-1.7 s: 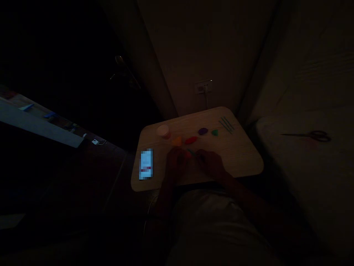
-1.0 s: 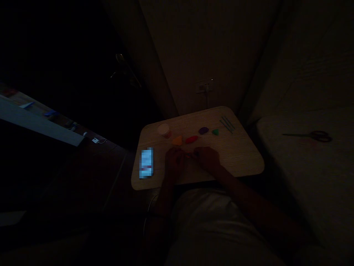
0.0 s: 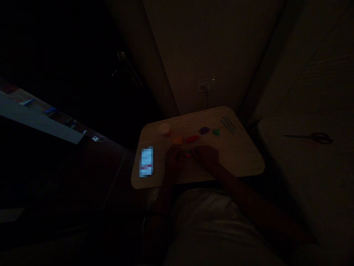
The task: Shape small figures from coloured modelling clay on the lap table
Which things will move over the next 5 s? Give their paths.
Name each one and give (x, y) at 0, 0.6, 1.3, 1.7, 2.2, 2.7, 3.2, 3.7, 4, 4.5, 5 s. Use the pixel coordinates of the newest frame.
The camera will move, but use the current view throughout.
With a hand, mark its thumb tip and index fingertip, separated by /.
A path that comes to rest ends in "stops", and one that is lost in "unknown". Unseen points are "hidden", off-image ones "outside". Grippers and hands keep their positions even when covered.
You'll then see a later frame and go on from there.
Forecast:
left hand: (182, 153)/(184, 154) (181, 153)/(184, 153) (182, 152)/(184, 153) (182, 153)/(185, 154) (183, 153)/(186, 155) (190, 155)/(189, 154) (190, 157)/(192, 155) stops
right hand: (191, 150)/(195, 153) (190, 151)/(194, 155) (190, 151)/(194, 155) (191, 150)/(195, 154) (191, 150)/(195, 153) (198, 148)/(198, 150) (195, 156)/(194, 156) (195, 156)/(195, 156) (194, 156)/(195, 157) (195, 155)/(196, 155) (193, 158)/(193, 158)

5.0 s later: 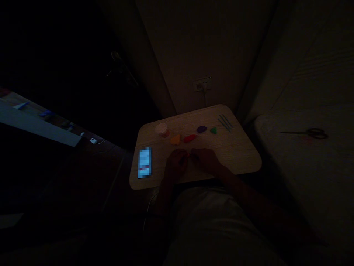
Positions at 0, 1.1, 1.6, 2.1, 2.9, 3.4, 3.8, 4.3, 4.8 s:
left hand: (188, 157)/(190, 155) (187, 155)/(189, 154) (186, 156)/(188, 154) (186, 156)/(188, 154) (187, 155)/(186, 150) (182, 155)/(186, 150) (183, 157)/(188, 154) (184, 158)/(189, 151) (186, 159)/(187, 147)

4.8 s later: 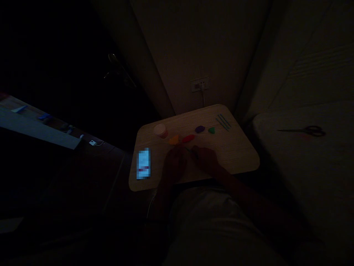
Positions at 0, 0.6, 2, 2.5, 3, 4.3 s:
right hand: (191, 153)/(193, 153) (191, 154)/(192, 153) (186, 148)/(185, 144) (186, 148)/(185, 143) (189, 150)/(188, 147) (196, 147)/(197, 147)

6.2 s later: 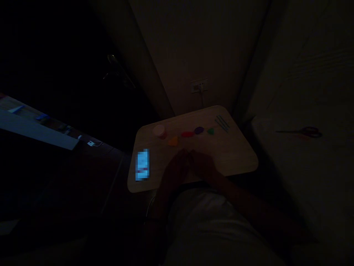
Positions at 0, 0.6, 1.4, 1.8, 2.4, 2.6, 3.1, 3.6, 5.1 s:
right hand: (190, 157)/(191, 157) (190, 159)/(191, 158) (189, 160)/(189, 159) (194, 157)/(195, 156) (199, 153)/(195, 153) (198, 156)/(195, 156) (188, 157)/(189, 155) stops

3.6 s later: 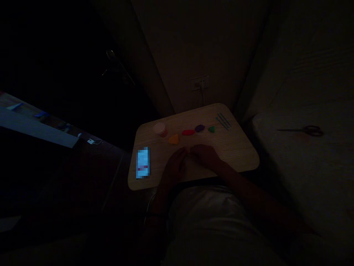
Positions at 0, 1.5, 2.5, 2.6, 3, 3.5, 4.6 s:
small pinkish-red clay piece: (188, 150) (184, 155) (181, 156) (181, 155) (183, 156) hidden hidden
green sculpting tool: hidden hidden (196, 153) (196, 153) (187, 155) hidden hidden
left hand: (183, 163)/(189, 150) (178, 163)/(185, 155) stops
right hand: (190, 155)/(191, 155) (189, 157)/(189, 157) (201, 155)/(202, 156) (200, 155)/(201, 156) (190, 160)/(191, 160) (188, 163)/(187, 163) (187, 157)/(186, 158)

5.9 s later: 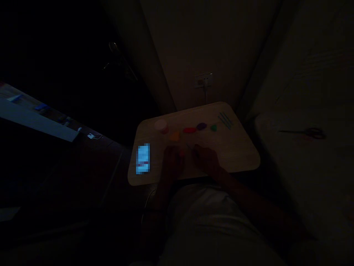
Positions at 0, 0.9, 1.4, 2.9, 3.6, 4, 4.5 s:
left hand: (182, 154)/(181, 149) (183, 154)/(183, 153) (186, 156)/(184, 154) (183, 159)/(188, 155) (180, 154)/(177, 153) (183, 155)/(184, 155) (184, 156)/(185, 154)

